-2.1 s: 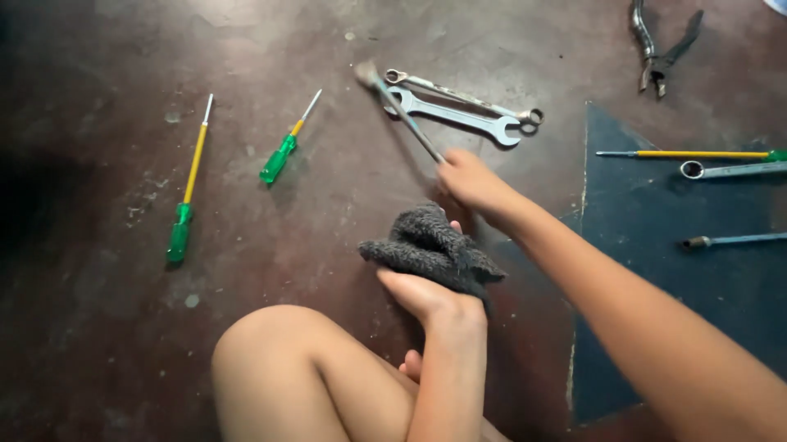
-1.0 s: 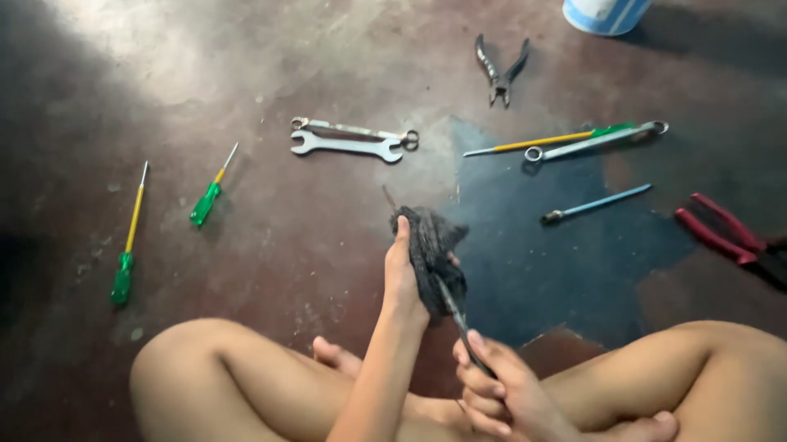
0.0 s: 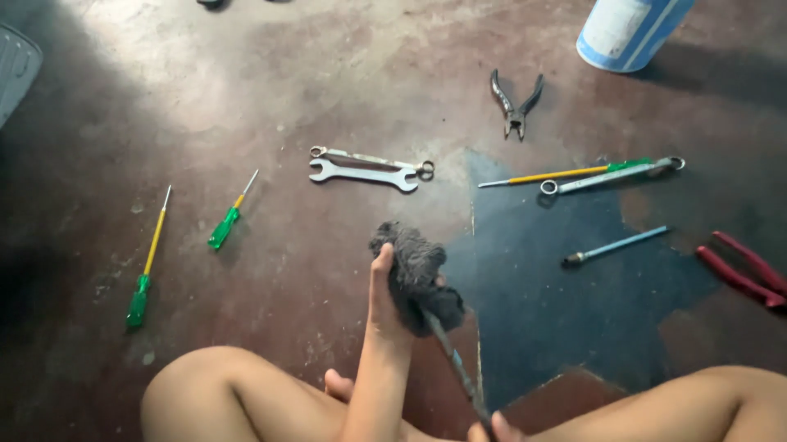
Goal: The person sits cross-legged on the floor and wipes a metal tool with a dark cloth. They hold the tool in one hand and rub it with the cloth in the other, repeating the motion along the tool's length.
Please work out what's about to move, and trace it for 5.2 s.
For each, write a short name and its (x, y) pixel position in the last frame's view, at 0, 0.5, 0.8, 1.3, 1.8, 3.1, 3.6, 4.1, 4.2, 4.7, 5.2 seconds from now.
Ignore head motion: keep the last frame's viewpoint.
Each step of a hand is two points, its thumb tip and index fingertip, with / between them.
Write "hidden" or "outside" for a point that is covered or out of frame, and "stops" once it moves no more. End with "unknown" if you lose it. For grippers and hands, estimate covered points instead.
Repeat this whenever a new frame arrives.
long metal scraper with flat blade: (441, 338) (426, 300) (426, 304) (436, 349) (444, 318) (577, 298) (515, 354) (594, 354) (563, 362) (594, 346) (604, 337)
dark gray cloth: (417, 275) (387, 283) (390, 275) (418, 307) (393, 282) (527, 297) (560, 336) (556, 334) (556, 334) (552, 332) (562, 321)
left hand: (386, 242)/(420, 245) (355, 250)/(369, 253) (368, 230)/(397, 248) (373, 264)/(409, 270) (363, 241)/(393, 249) (507, 307)/(508, 304) (539, 332)/(541, 336) (611, 336)/(599, 337) (576, 324)/(573, 320) (586, 329)/(578, 313) (599, 332)/(586, 322)
right hand: (486, 401)/(484, 429) (473, 329)/(495, 332) (482, 345)/(498, 376) (475, 360)/(492, 391) (493, 361)/(511, 376) (694, 264)/(669, 282) (624, 298)/(600, 314) (631, 327)/(637, 327) (575, 334)/(585, 337) (705, 321)/(665, 340) (693, 311)/(666, 326)

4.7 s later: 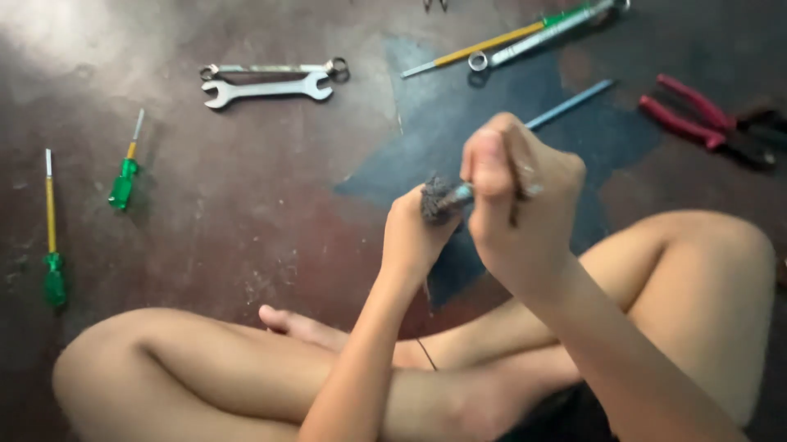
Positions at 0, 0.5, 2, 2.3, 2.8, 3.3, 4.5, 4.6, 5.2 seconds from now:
long metal scraper with flat blade: (449, 200) (458, 189) (446, 185) (444, 181) (440, 191) (447, 200) (332, 207) (346, 207) (355, 217)
dark gray cloth: (437, 201) (444, 189) (429, 190) (431, 186) (428, 187) (430, 203) (343, 217) (354, 214) (354, 215)
left hand: (466, 191)/(458, 178) (478, 191)/(467, 185) (456, 189)/(443, 182) (458, 182)/(449, 181) (462, 173)/(459, 196) (458, 196)/(452, 186) (244, 180)/(289, 178) (265, 182)/(316, 175) (280, 175)/(326, 181)
right hand: (490, 139)/(480, 171) (484, 132)/(481, 159) (467, 128)/(469, 157) (461, 122)/(457, 149) (451, 146)/(455, 165) (479, 138)/(471, 161) (427, 218)/(420, 211) (440, 200)/(418, 208) (421, 253)/(426, 246)

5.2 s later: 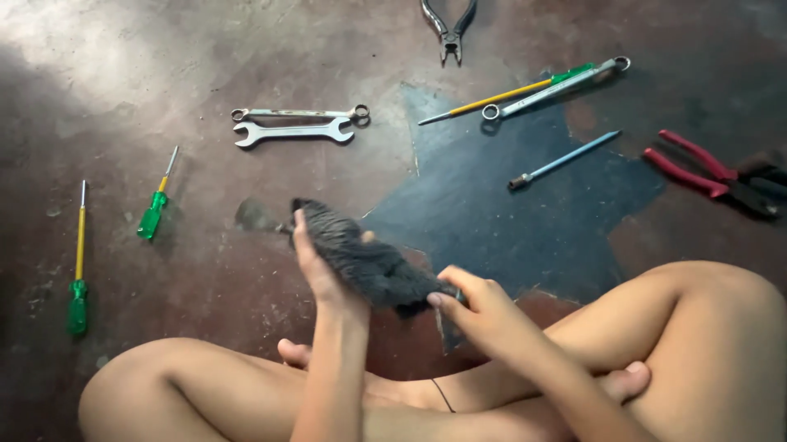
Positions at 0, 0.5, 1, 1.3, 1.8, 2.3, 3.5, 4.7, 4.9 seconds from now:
long metal scraper with flat blade: (363, 260) (383, 271) (391, 271) (403, 270) (406, 255) (363, 298) (374, 167) (387, 210) (390, 205)
dark gray cloth: (363, 259) (364, 260) (333, 241) (329, 237) (332, 228) (305, 249) (362, 203) (372, 219) (355, 207)
left hand: (290, 220)/(336, 225) (308, 223)/(343, 227) (263, 248)/(305, 209) (277, 236)/(309, 216) (257, 220)/(300, 199) (212, 268)/(264, 223) (376, 254)/(380, 231) (363, 251)/(371, 205) (370, 253)/(354, 211)
right hand: (429, 298)/(433, 290) (440, 299)/(468, 317) (466, 271)/(478, 297) (486, 279)/(509, 305) (482, 258)/(488, 287) (407, 326)/(397, 303) (449, 260)/(470, 287) (444, 281)/(466, 311) (463, 285)/(491, 322)

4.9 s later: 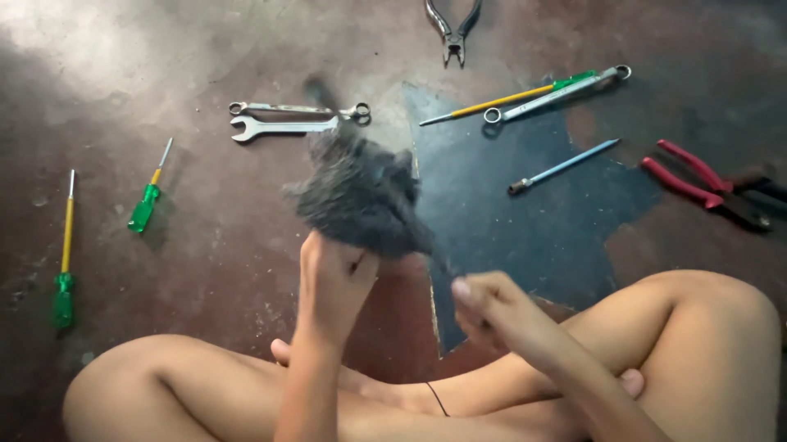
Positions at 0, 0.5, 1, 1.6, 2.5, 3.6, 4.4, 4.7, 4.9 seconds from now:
long metal scraper with flat blade: (391, 196) (374, 256) (362, 267) (370, 272) (370, 229) (497, 161) (387, 270) (396, 277) (386, 284)
dark gray cloth: (359, 196) (369, 250) (353, 239) (308, 232) (326, 219) (300, 231) (340, 230) (333, 244) (328, 246)
left hand: (371, 242)/(357, 200) (338, 214)/(353, 210) (292, 212)/(317, 211) (236, 230)/(270, 198) (276, 229)/(317, 193) (288, 216)/(300, 205) (292, 203)/(332, 191) (289, 223)/(303, 208) (276, 229)/(290, 209)
right hand: (460, 279)/(485, 316) (422, 299)/(439, 314) (407, 311)/(415, 341) (432, 323)/(457, 335) (415, 294)/(432, 321) (469, 288)/(470, 313) (441, 299)/(429, 296) (449, 304)/(445, 285) (439, 312)/(438, 300)

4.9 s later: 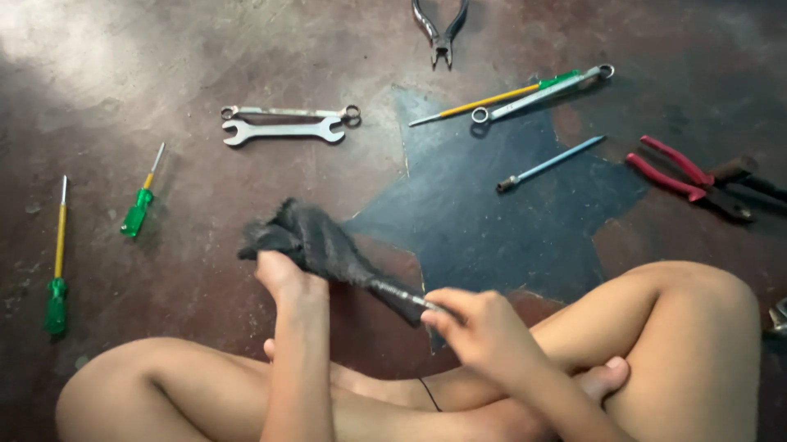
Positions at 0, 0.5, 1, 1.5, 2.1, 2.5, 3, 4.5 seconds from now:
long metal scraper with flat blade: (375, 285) (384, 298) (418, 161) (355, 236) (353, 264) (362, 287) (362, 259) (367, 257)
dark gray cloth: (317, 248) (270, 244) (251, 219) (370, 233) (344, 236) (308, 242) (314, 207) (319, 212)
left hand: (264, 232)/(279, 211) (237, 235)/(261, 217) (249, 214)/(272, 196) (307, 220)/(352, 206) (255, 215)/(320, 201) (240, 238)/(294, 192) (245, 222)/(309, 177) (231, 227)/(291, 175)
right hand: (429, 311)/(428, 299) (450, 322)/(442, 305) (466, 290)/(460, 262) (407, 291)/(404, 285) (412, 313)/(405, 274) (418, 317)/(402, 283) (408, 312)/(388, 274) (439, 302)/(429, 288)

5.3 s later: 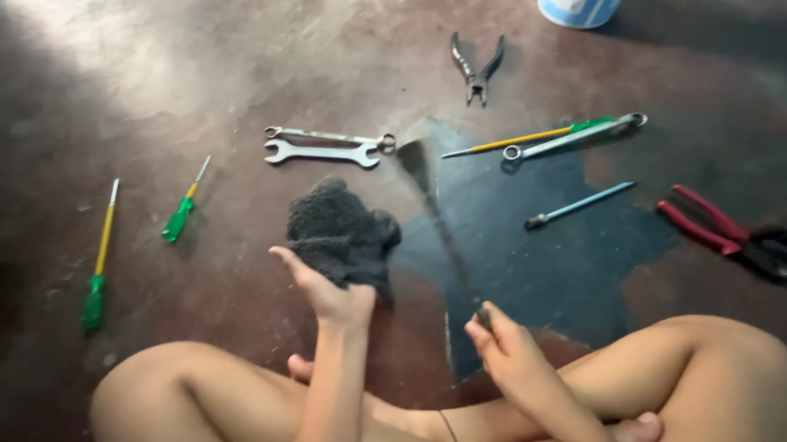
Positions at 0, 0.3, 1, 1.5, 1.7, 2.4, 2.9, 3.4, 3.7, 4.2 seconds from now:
long metal scraper with flat blade: (445, 239) (408, 286) (416, 286) (410, 308) (407, 282) (442, 250) (412, 272) (408, 294) (407, 295) (416, 279)
dark gray cloth: (342, 237) (355, 245) (386, 241) (328, 258) (353, 245) (315, 249) (311, 253) (340, 250) (356, 235) (366, 253)
left hand: (267, 250)/(310, 208) (291, 247)/(332, 212) (346, 222)/(378, 217) (299, 222)/(328, 196) (308, 243)/(339, 210) (277, 253)/(303, 230) (288, 256)/(315, 228) (291, 245)/(328, 216) (297, 239)/(330, 214) (311, 246)/(352, 220)
right hand: (473, 324)/(479, 336) (448, 351)/(460, 351) (449, 348)/(443, 358) (472, 360)/(467, 336) (459, 341)/(457, 327) (492, 333)/(495, 335) (487, 338)/(482, 342) (451, 355)/(455, 363) (461, 343)/(470, 339) (460, 342)/(469, 345)

